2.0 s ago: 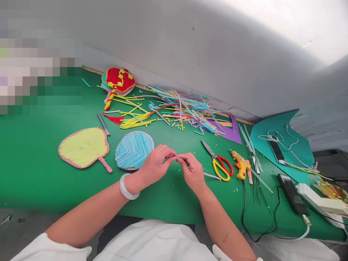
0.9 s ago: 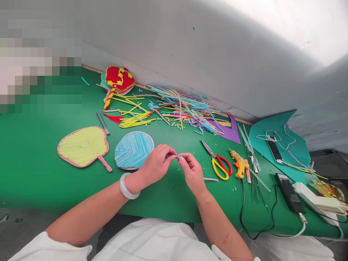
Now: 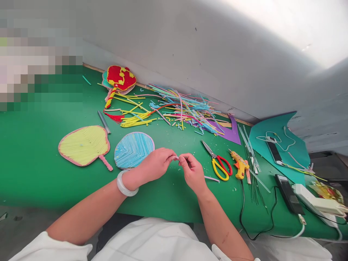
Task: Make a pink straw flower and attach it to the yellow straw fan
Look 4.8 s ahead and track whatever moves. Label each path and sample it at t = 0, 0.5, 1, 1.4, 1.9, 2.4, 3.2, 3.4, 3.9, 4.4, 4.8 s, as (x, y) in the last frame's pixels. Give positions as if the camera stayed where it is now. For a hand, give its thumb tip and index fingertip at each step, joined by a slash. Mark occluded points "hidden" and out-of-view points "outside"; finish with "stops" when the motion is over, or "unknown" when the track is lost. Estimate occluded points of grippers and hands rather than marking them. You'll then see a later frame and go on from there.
pink pipe cleaner: (197, 171) (192, 177) (206, 162) (193, 170) (207, 160) (179, 163) (180, 158) (180, 164) (181, 160) (184, 163) (179, 160)
right hand: (181, 157)/(178, 161) (174, 162)/(169, 165) (184, 157)/(180, 159) (175, 162)/(172, 169) (188, 157)/(185, 160) (180, 167)/(176, 171) (179, 161)/(179, 168) (183, 171)/(179, 176) (180, 159)/(180, 166) (189, 159)/(187, 165) (180, 165)/(176, 170)

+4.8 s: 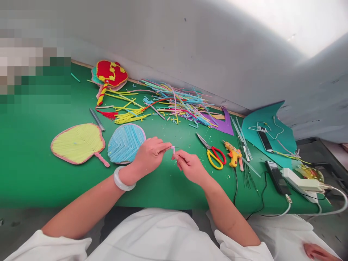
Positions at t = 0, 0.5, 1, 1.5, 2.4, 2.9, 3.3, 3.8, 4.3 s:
blue round fan with pink rim: (126, 144) (135, 141) (127, 141) (127, 144) (128, 139) (133, 147) (134, 144) (129, 142) (124, 143)
pink pipe cleaner: (174, 152) (180, 152) (178, 157) (176, 155) (179, 155) (179, 160) (179, 161) (180, 157) (176, 156)
left hand: (166, 146)/(171, 149) (170, 154)/(176, 159) (167, 152)/(172, 156) (168, 149)/(172, 152) (168, 152)/(172, 154) (176, 163)/(179, 165) (177, 161)/(178, 165) (172, 154)/(177, 160) (170, 151)/(173, 155)
right hand: (175, 156)/(172, 162) (182, 147)/(181, 153) (184, 159)/(181, 166) (177, 162)/(175, 169) (185, 155)/(183, 160) (182, 158)/(182, 166) (182, 155)/(181, 162) (185, 159)/(180, 161) (179, 162)/(176, 167)

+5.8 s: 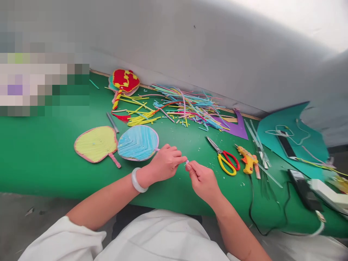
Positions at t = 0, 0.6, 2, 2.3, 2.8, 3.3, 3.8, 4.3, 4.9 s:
blue round fan with pink rim: (138, 143) (148, 150) (147, 147) (146, 147) (145, 148) (147, 147) (144, 148) (147, 150) (156, 155)
pink pipe cleaner: (187, 163) (191, 174) (192, 170) (191, 169) (192, 170) (192, 168) (191, 168) (190, 170) (199, 185)
left hand: (178, 160)/(183, 163) (184, 172)/(185, 176) (187, 166)/(190, 168) (186, 165)/(190, 167) (183, 164)/(188, 169) (186, 164)/(191, 168) (182, 162)/(188, 168) (187, 168)/(193, 165) (189, 172)/(190, 174)
right hand: (188, 166)/(187, 174) (191, 174)/(187, 183) (194, 176)/(192, 169) (192, 175)/(191, 167) (197, 174)/(191, 173) (193, 167)/(191, 171) (192, 171)/(188, 175) (190, 172)/(187, 175) (198, 187)/(194, 185)

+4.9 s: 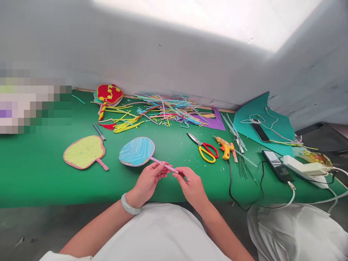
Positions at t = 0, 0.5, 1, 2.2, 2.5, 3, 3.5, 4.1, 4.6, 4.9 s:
blue round fan with pink rim: (136, 152) (129, 148) (116, 150) (91, 158) (98, 152) (121, 143) (136, 112) (141, 109) (149, 105) (150, 107)
pink pipe cleaner: (176, 172) (176, 172) (172, 172) (169, 180) (173, 191) (176, 196) (175, 155) (166, 158) (163, 162) (162, 163)
left hand: (165, 162)/(169, 164) (162, 161)/(163, 161) (161, 162)/(159, 163) (155, 162)/(154, 162) (152, 159)/(152, 160) (155, 155)/(153, 156) (164, 129)/(161, 130) (164, 135)/(165, 135) stops
right hand: (175, 174)/(173, 173) (179, 175)/(176, 174) (174, 176)/(170, 173) (170, 181)/(167, 181) (171, 181)/(166, 182) (176, 169)/(171, 171) (179, 129)/(169, 137) (167, 145)/(163, 146) (162, 146)/(160, 149) (162, 151)/(158, 148)

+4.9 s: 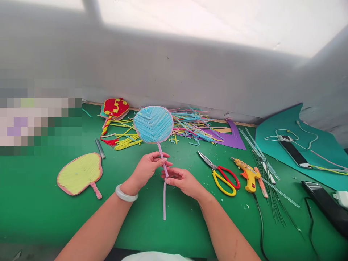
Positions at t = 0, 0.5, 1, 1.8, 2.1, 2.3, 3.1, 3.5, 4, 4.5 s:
blue round fan with pink rim: (153, 125) (156, 125) (157, 130) (158, 131) (159, 132) (152, 136) (140, 132) (135, 132) (134, 132) (127, 135)
pink pipe cleaner: (165, 198) (166, 195) (181, 187) (176, 193) (174, 194) (172, 197) (172, 196) (173, 194) (172, 195) (178, 187)
left hand: (169, 158)/(169, 157) (167, 157)/(168, 154) (166, 156)/(168, 155) (169, 158)/(167, 157) (170, 158)/(167, 158) (170, 158)/(166, 159) (169, 156)/(164, 158) (167, 154)/(163, 157) (166, 152)/(162, 156) (169, 155)/(164, 159)
right hand: (166, 181)/(162, 174) (167, 180)/(165, 177) (169, 175)/(169, 177) (169, 177)/(169, 177) (170, 176)/(170, 176) (170, 176)/(170, 176) (169, 173)/(170, 175) (173, 167)/(169, 172) (168, 174)/(168, 167) (170, 168)/(169, 169)

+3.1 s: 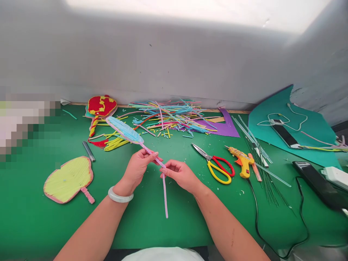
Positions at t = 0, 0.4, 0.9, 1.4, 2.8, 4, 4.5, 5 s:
blue round fan with pink rim: (125, 130) (120, 131) (119, 131) (111, 135) (110, 187) (82, 205) (92, 200) (87, 195)
pink pipe cleaner: (165, 193) (167, 191) (166, 191) (172, 182) (180, 200) (164, 198) (168, 207) (166, 207)
left hand: (160, 152)/(155, 155) (157, 150)/(154, 154) (156, 149)/(153, 153) (160, 152)/(156, 156) (151, 208)/(169, 209) (137, 194)/(150, 193) (138, 212)/(157, 214) (136, 206)/(154, 205)
right hand: (160, 170)/(162, 171) (164, 163)/(161, 169) (161, 171)/(161, 163) (162, 164)/(163, 165) (182, 191)/(180, 196) (167, 208)/(162, 214) (166, 198)/(167, 208) (170, 204)/(168, 207)

